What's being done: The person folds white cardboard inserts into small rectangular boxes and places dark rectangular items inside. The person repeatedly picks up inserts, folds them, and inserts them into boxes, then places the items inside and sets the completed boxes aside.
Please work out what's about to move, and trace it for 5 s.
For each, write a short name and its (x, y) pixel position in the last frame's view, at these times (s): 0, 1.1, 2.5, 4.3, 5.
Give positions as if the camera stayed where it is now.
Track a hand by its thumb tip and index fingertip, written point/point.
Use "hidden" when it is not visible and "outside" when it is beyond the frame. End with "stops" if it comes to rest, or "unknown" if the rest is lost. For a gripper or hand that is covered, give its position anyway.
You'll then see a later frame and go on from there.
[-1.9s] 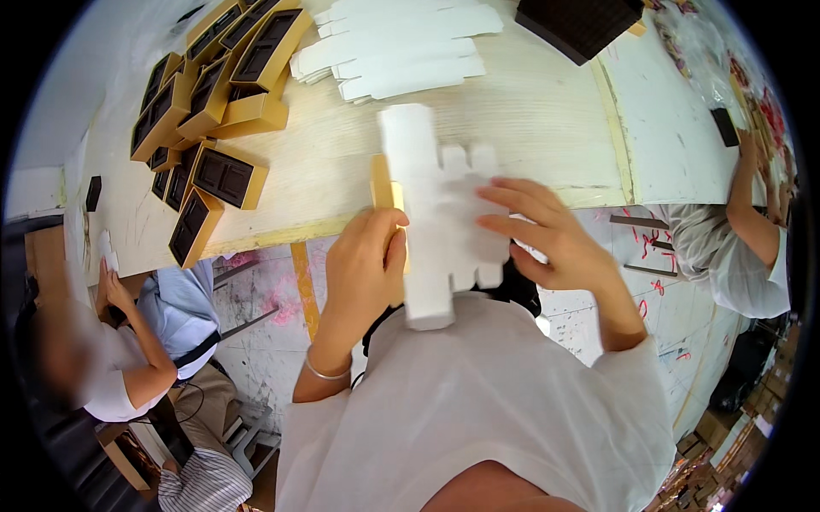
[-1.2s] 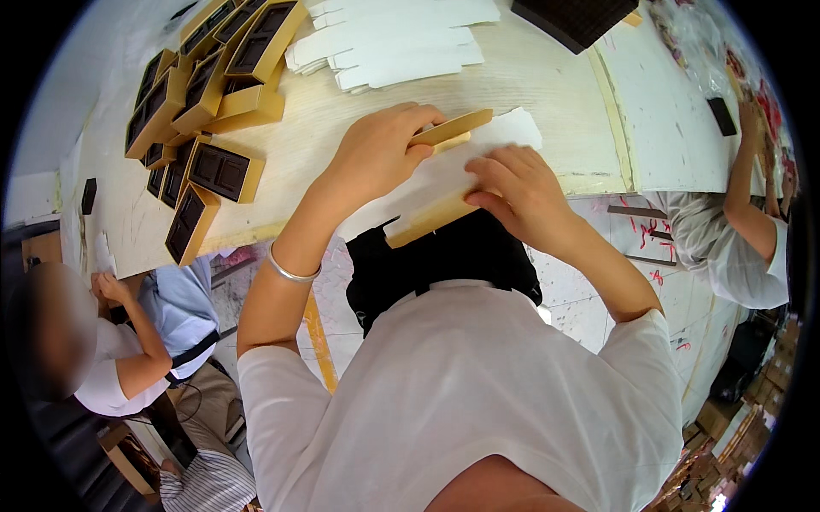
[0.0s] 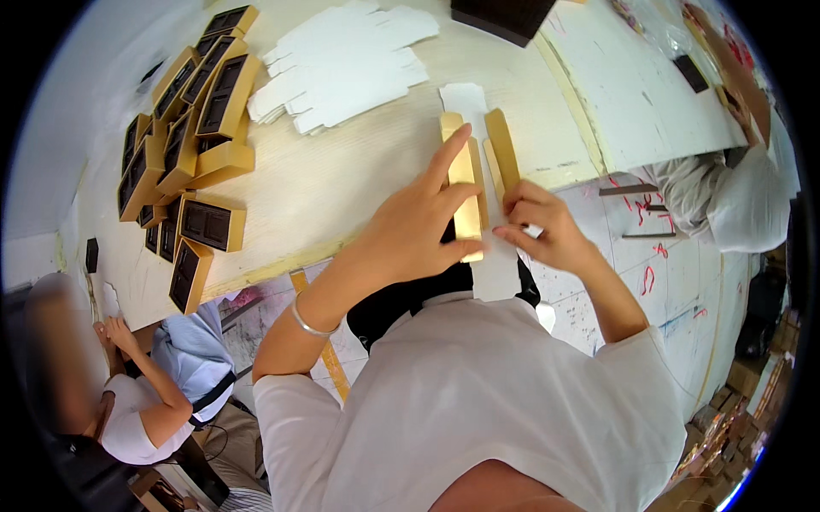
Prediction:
white and gold cardboard box blank: (482, 189) (461, 169) (462, 156) (391, 174) (381, 169)
left hand: (473, 246)/(479, 198) (482, 225)/(472, 205) (465, 233)/(460, 229) (418, 229)/(411, 211) (407, 220)/(392, 191)
right hand: (496, 239)/(517, 229) (491, 222)/(491, 208) (483, 227)/(481, 209) (421, 219)/(432, 204) (422, 213)/(414, 199)

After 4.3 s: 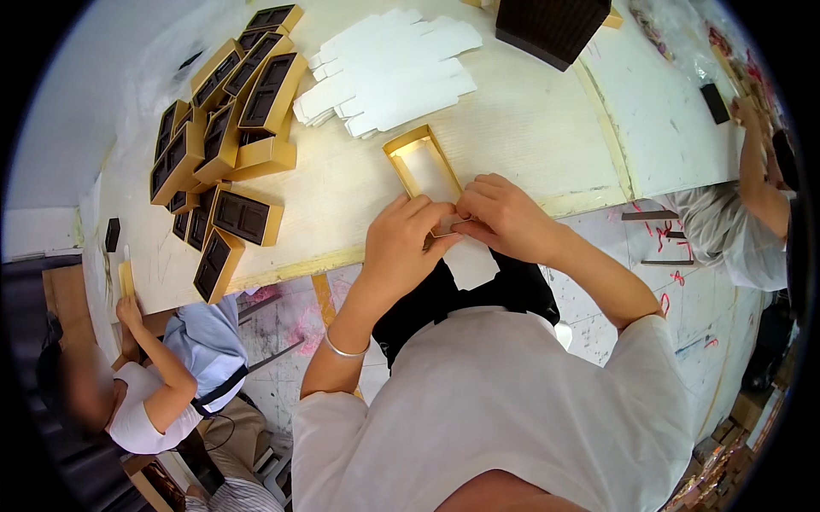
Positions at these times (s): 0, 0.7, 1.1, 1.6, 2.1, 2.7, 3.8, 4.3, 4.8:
white and gold cardboard box blank: (432, 186) (423, 180) (423, 179) (448, 193) (454, 193) (466, 202) (452, 246) hidden hidden
dark plastic tray insert: hidden hidden hidden outside (522, 69) (465, 194) (452, 240) hidden hidden
left hand: (453, 240)/(448, 223) (445, 231)/(432, 202) (446, 235)/(436, 226) (429, 247)/(415, 232) (434, 233)/(408, 178) (439, 237)/(434, 177) (440, 271)/(424, 210) (400, 231)/(387, 205) (426, 223)/(412, 208)
right hand: (458, 231)/(470, 218) (459, 226)/(454, 212) (463, 236)/(461, 229) (591, 15)/outside outside (499, 174)/(491, 133) (489, 273)/(472, 236) unknown

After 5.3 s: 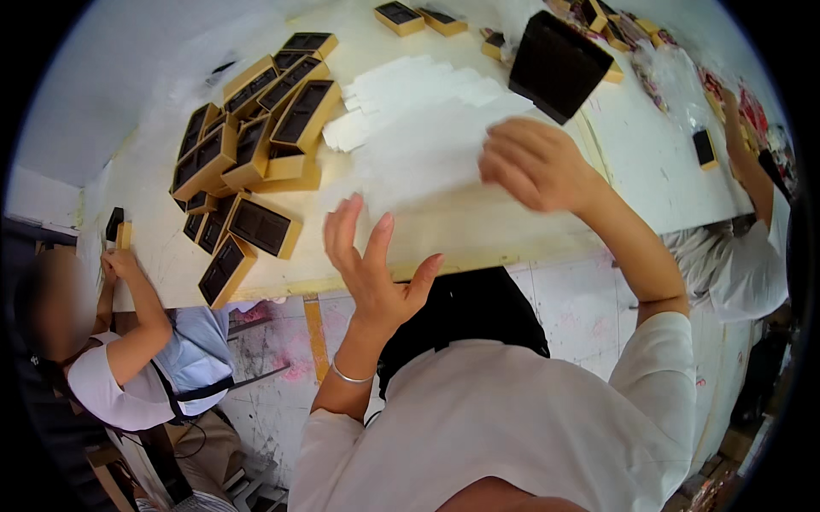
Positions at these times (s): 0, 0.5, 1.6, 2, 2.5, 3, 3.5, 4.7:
white and gold cardboard box blank: (423, 160) (477, 222) (485, 248) (478, 241) (468, 235) (513, 227) (514, 225) (511, 204)
left hand: (436, 245)/(407, 220) (464, 256)/(455, 243) (467, 218)/(481, 175) (466, 221)/(480, 199) (450, 243)/(459, 204) (480, 294)/(496, 247) (510, 274)/(511, 264) (513, 270)/(507, 257)
right hand: (485, 169)/(489, 161) (504, 270)/(502, 255) (531, 286)/(512, 270) (497, 269)/(489, 254) (469, 244)/(468, 238) (520, 285)/(520, 272) (525, 275)/(523, 247) (524, 278)/(525, 258)

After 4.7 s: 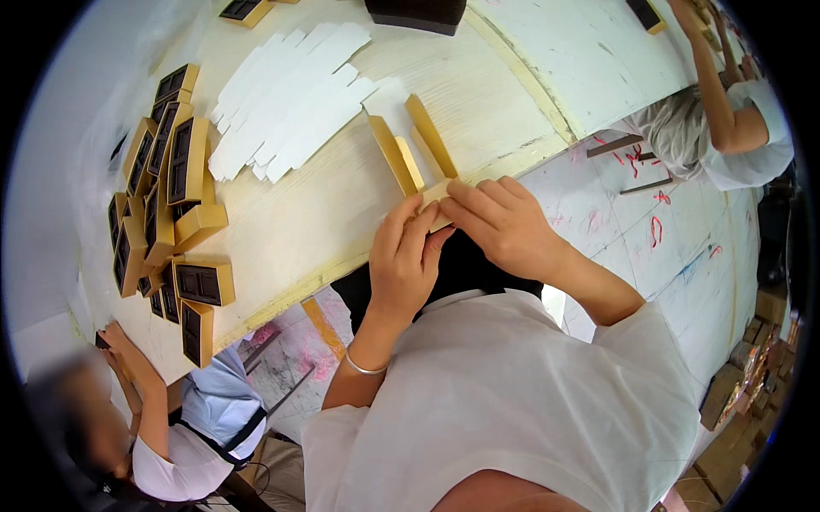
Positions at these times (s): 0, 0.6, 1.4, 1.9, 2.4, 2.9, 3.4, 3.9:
white and gold cardboard box blank: (415, 151) (427, 157) (391, 184) (380, 171) (375, 173) (363, 168) (377, 175) (359, 175)
left hand: (446, 223)/(432, 213) (459, 234)/(427, 229) (407, 244)/(395, 225) (410, 225)/(405, 204) (410, 218)/(405, 215) (393, 205)/(379, 185) (405, 234)/(384, 227) (362, 225)/(316, 190)
right hand: (464, 226)/(454, 205) (458, 232)/(442, 218) (455, 220)/(440, 206) (422, 224)/(426, 207) (465, 223)/(433, 206) (413, 200)/(411, 187) (414, 217)/(404, 204) outside

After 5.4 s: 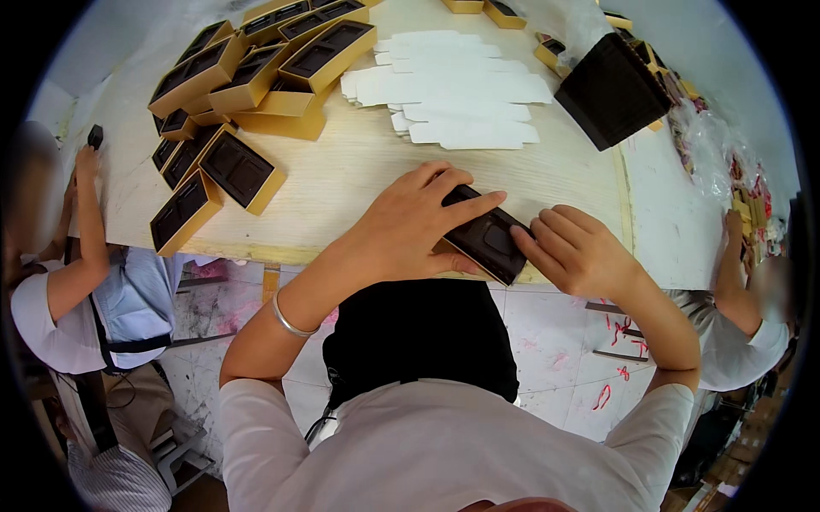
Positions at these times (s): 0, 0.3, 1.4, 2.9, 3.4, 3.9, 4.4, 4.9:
white and gold cardboard box blank: (479, 239) (483, 240) (462, 239) hidden hidden hidden hidden hidden
dark plastic tray insert: (484, 233) (487, 234) (464, 232) hidden hidden hidden hidden hidden
white and gold cardboard box blank: hidden hidden hidden (442, 94) (477, 48) (475, 199) (464, 223) (459, 209)
stack of flat white cardboard blanks: (451, 90) (451, 90) (451, 90) (448, 79) (468, 58) (475, 58) stops
left hand: (469, 270)/(499, 196) (468, 271)/(498, 197) (464, 267)/(478, 205) (445, 206)/(441, 162) (420, 116)/(404, 88) (432, 266)/(440, 258) (440, 297)/(446, 271) (458, 262)/(439, 244)
right hand: (541, 255)/(518, 231) (516, 283)/(501, 243) (486, 281)/(480, 233) (490, 117)/(484, 107) (503, 98)/(504, 84) (483, 281)/(481, 253) (476, 307)/(470, 281) (475, 286)/(454, 246)

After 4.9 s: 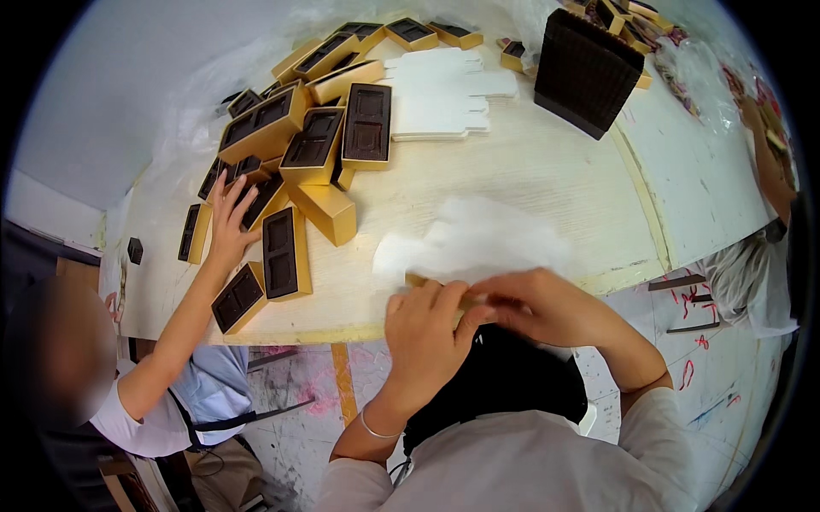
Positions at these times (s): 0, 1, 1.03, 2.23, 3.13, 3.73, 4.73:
white and gold cardboard box blank: (471, 253) (454, 291) (455, 292) (485, 257) (491, 243) (471, 249) (464, 271)
left hand: (483, 304)/(461, 292) (428, 280)/(437, 255) (430, 280)/(440, 253) (506, 333)/(500, 298) (515, 306)/(503, 293) (499, 322)/(497, 309) (471, 327)/(462, 310)
right hand: (505, 321)/(475, 291) (484, 336)/(469, 320) (482, 335)/(467, 319) (526, 297)/(530, 288) (533, 279)/(538, 244) (517, 309)/(503, 286) (534, 280)/(502, 268)

